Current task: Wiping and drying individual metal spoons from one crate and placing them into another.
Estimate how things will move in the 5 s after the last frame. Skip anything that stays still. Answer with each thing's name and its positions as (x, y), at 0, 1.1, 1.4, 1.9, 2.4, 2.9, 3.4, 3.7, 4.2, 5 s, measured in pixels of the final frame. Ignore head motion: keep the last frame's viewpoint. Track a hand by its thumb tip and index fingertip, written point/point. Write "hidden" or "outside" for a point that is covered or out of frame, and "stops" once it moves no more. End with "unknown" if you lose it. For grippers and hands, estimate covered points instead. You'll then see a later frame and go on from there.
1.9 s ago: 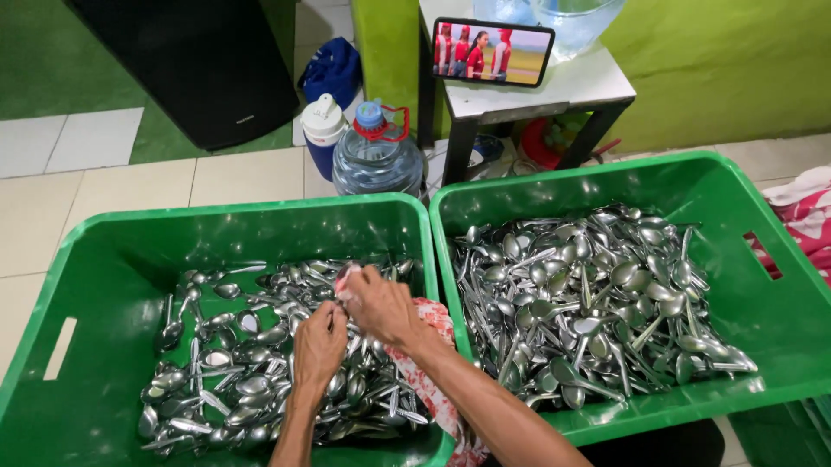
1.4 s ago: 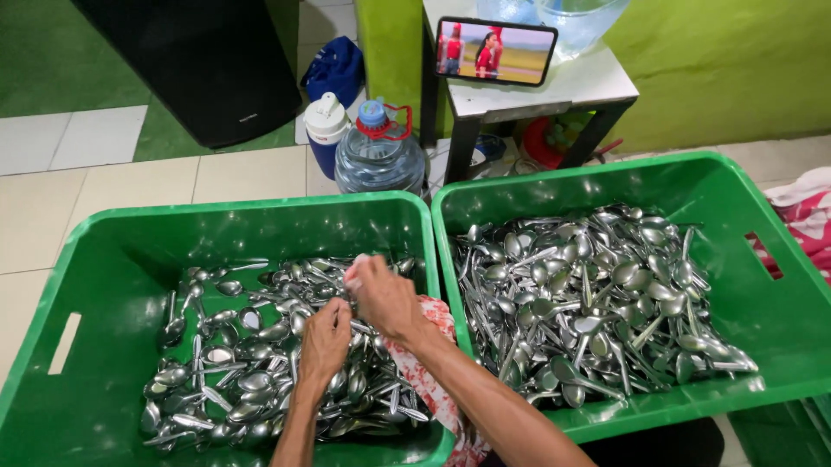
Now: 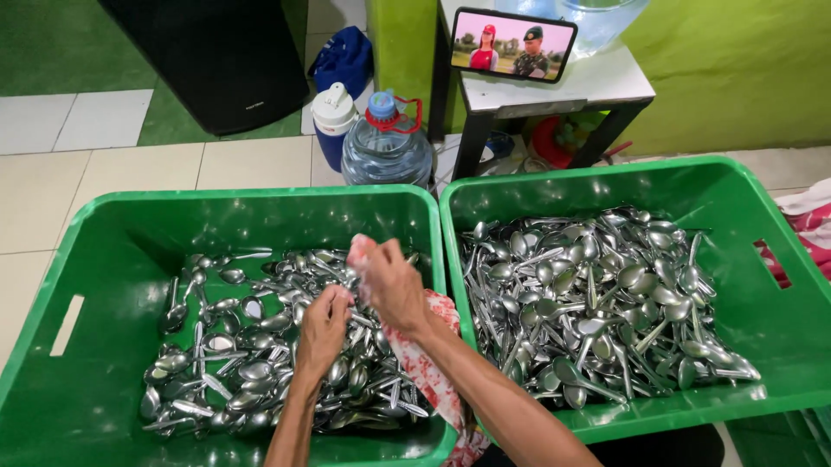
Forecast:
red and white patterned cloth: (418, 348) (420, 343) (422, 348) (419, 345) (415, 343) (412, 351) (409, 340) (411, 329) (408, 334) (424, 330)
metal spoon: (355, 291) (365, 289) (362, 295) (367, 295) (365, 277) (361, 296) (373, 286) (394, 273) (383, 271) (329, 278)
left hand: (342, 298)/(353, 309) (354, 303)/(359, 318) (355, 313)/(356, 317) (360, 311)/(360, 319) (352, 302)/(357, 315) (349, 304)/(352, 303) (313, 283)/(341, 276) (359, 265)/(395, 249) (375, 323)/(384, 312) (311, 257)/(339, 253)
right hand: (368, 270)/(360, 256) (383, 258)/(380, 252) (366, 262)/(367, 265) (387, 256)/(385, 260) (388, 249)/(384, 261) (349, 271)/(374, 256) (366, 263)/(364, 273) (397, 247)/(383, 253) (391, 247)/(387, 264) (341, 269)/(339, 284)

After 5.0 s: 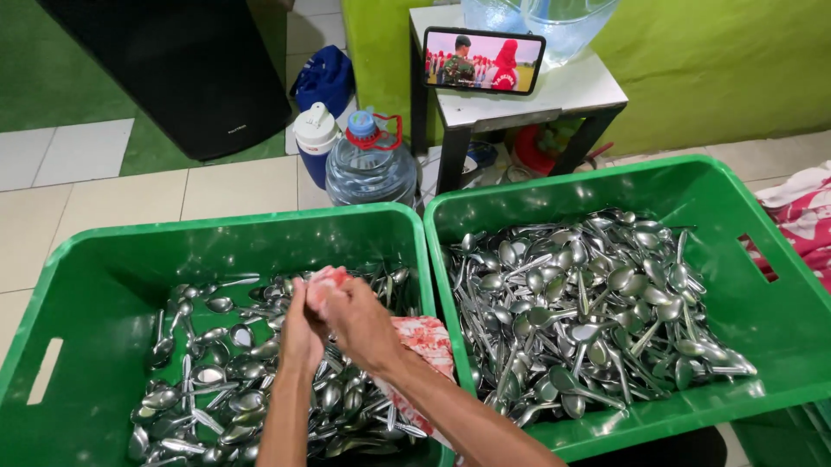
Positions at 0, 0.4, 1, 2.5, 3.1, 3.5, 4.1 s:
red and white patterned cloth: (415, 348) (413, 348) (418, 350) (407, 359) (416, 356) (411, 371) (396, 367)
metal spoon: (317, 301) (288, 317) (299, 331) (294, 290) (301, 296) (335, 312) (314, 290)
left hand: (298, 280)/(327, 274) (262, 292)/(280, 294) (263, 296)/(269, 291) (309, 292)/(328, 283) (285, 288)/(316, 301) (323, 305)/(331, 343) (314, 291)/(323, 299)
right hand: (328, 291)/(327, 306) (317, 342)/(307, 328) (320, 330)/(331, 348) (328, 320)/(324, 332) (330, 314)/(337, 302) (355, 279)/(347, 275) (356, 286)/(342, 297)

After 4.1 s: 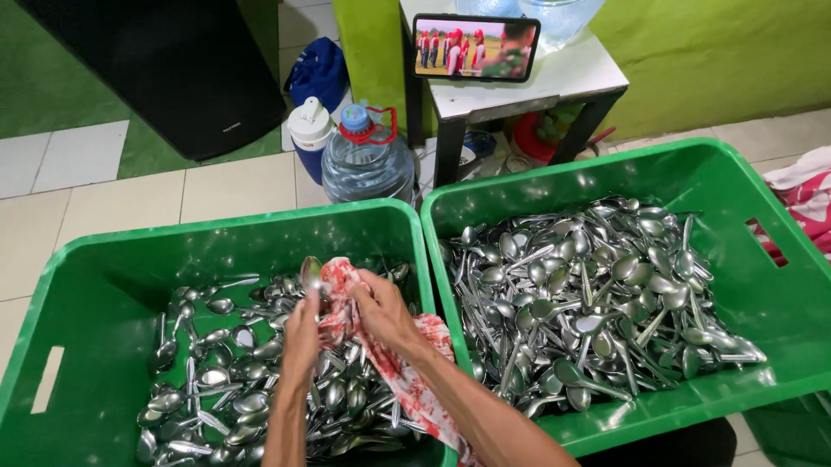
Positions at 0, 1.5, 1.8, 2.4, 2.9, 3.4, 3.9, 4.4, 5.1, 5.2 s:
red and white patterned cloth: (396, 363) (378, 416) (431, 428) (399, 415) (400, 401) (391, 392) (386, 389) (398, 416) (399, 393) (398, 403)
metal spoon: (312, 288) (211, 306) (263, 359) (277, 353) (317, 321) (309, 314) (318, 308) (335, 321) (328, 331) (322, 318)
left hand: (311, 289)/(322, 296) (253, 324)/(252, 324) (305, 365)/(337, 343) (344, 373)/(311, 389) (327, 319)/(343, 316) (341, 319)/(348, 314) (320, 321)/(343, 315) (337, 330)/(349, 332) (321, 343)/(340, 334) (325, 338)/(337, 340)
right hand: (353, 284)/(340, 295) (410, 419)/(416, 399) (430, 383)/(417, 350) (422, 462)/(421, 455) (356, 325)/(371, 278) (383, 282)/(381, 301) (370, 291)/(362, 283) (346, 315)/(346, 312) (376, 276)/(378, 269) (339, 295)/(354, 277)

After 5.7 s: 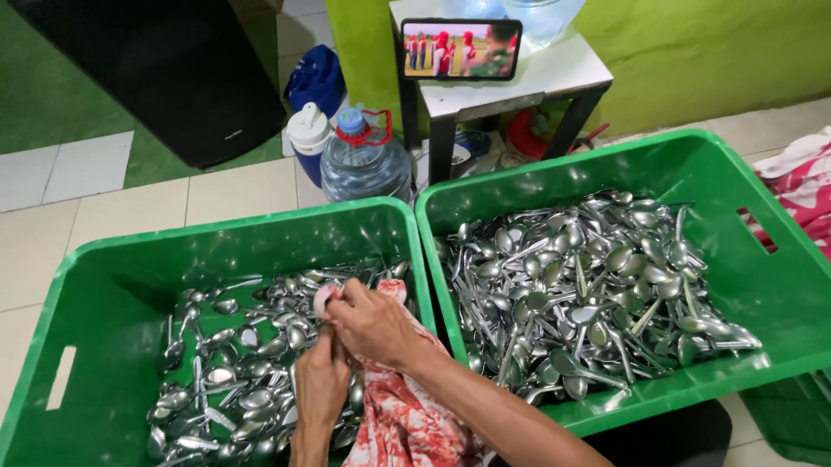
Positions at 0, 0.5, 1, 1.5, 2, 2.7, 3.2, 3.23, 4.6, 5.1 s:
red and white patterned cloth: (400, 400) (400, 381) (394, 386) (397, 406) (389, 384) (389, 402) (397, 403) (394, 404) (379, 385) (383, 399)
metal spoon: (330, 324) (356, 308) (341, 349) (304, 322) (293, 322) (309, 300) (284, 321) (292, 320) hidden hidden
left hand: (341, 340)/(338, 324) (357, 330)/(353, 310) (310, 285)/(339, 269) (273, 300)/(284, 300) (246, 304)/(254, 300) (304, 294)/(309, 296) (258, 296)/(275, 276) (271, 295)/(296, 282) (335, 324)/(339, 320) (322, 317)/(331, 316)
right hand: (330, 312)/(338, 312) (365, 279)/(364, 283) (339, 291)/(344, 307) (330, 362)/(324, 351) (367, 283)/(352, 299) (324, 336)/(327, 328) (337, 326)/(330, 314) (337, 323)/(328, 305) (346, 307)/(346, 314) (339, 319)/(349, 323)

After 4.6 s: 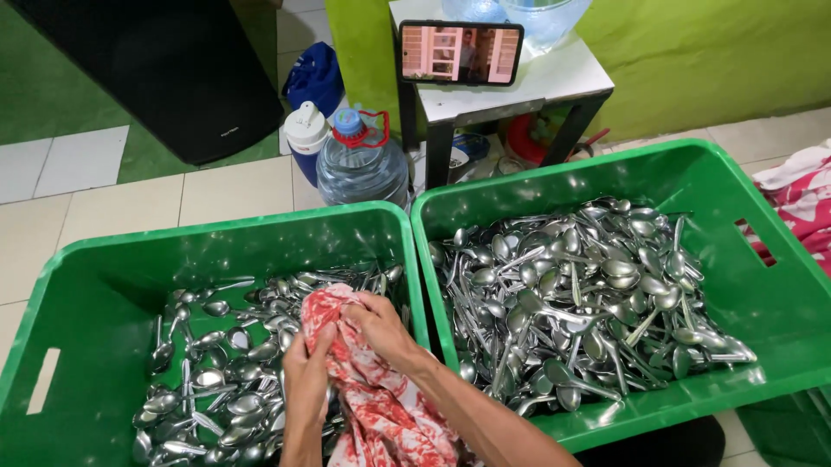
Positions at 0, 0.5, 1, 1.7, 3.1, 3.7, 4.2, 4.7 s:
red and white patterned cloth: (374, 389) (378, 403) (386, 407) (382, 382) (390, 393) (391, 396) (386, 385) (392, 392)
metal spoon: hidden hidden hidden hidden (312, 307) (293, 305) (329, 335) (337, 330)
left hand: (332, 327)/(336, 322) (318, 319)/(327, 318) (275, 330)/(279, 341) (300, 343)/(286, 348) (311, 297)/(314, 304) (245, 307)/(251, 311) (287, 305)/(294, 303) (300, 298)/(306, 305)
right hand: (343, 309)/(343, 316) (335, 321)/(346, 325) (351, 306)/(357, 283) (341, 304)/(339, 300) (335, 309)/(323, 282) (368, 301)/(342, 278) (357, 298)/(364, 307) (331, 329)/(335, 327)

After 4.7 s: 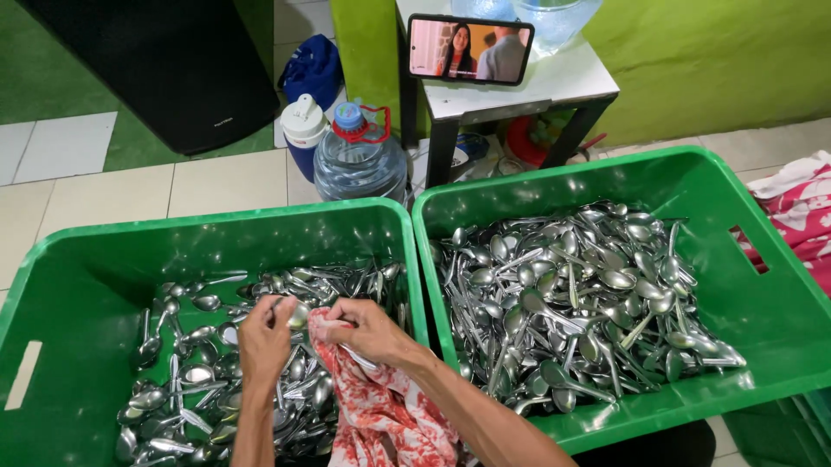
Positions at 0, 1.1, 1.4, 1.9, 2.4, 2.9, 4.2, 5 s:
red and white patterned cloth: (383, 402) (385, 411) (389, 417) (389, 417) (388, 418) (389, 416) (386, 412) (386, 432)
metal spoon: (327, 336) (312, 325) (325, 330) (311, 330) (306, 325) (357, 262) (302, 298) (350, 313)
left hand: (290, 301)/(296, 309) (299, 301)/(305, 302) (314, 311)/(319, 321) (302, 306)/(309, 315) (281, 305)/(289, 316) (363, 366)/(365, 377) (311, 307)/(334, 310) (335, 330)/(347, 353)
right hand: (322, 336)/(326, 333) (325, 333)/(314, 350) (319, 333)/(330, 341) (320, 348)/(317, 356) (323, 345)/(334, 361) (361, 289)/(362, 305) (323, 332)/(314, 334) (351, 303)/(356, 307)

